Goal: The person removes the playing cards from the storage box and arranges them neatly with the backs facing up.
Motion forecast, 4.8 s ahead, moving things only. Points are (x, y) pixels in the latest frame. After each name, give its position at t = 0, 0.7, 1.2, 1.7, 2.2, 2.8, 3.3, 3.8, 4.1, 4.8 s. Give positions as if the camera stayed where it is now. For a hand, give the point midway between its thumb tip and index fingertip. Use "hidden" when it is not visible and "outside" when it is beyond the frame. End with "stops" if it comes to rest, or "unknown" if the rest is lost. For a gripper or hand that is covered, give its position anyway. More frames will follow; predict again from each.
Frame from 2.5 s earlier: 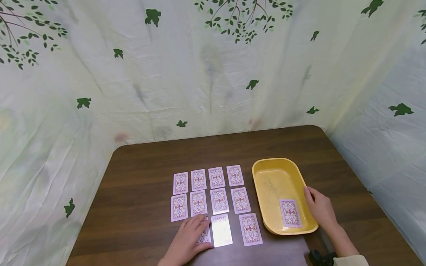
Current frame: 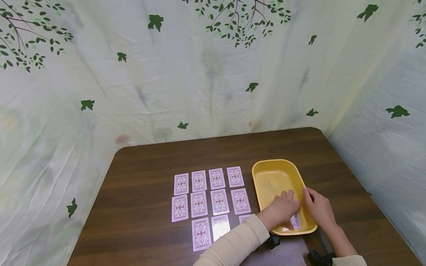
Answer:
playing card with purple patterned back: (292, 219) (293, 208) (269, 201) (239, 205) (197, 218) (183, 240) (179, 243) (179, 237) stops
left hand: (290, 217) (289, 210) (266, 200) (236, 205) (195, 220) (181, 241) (179, 245) (177, 238) stops

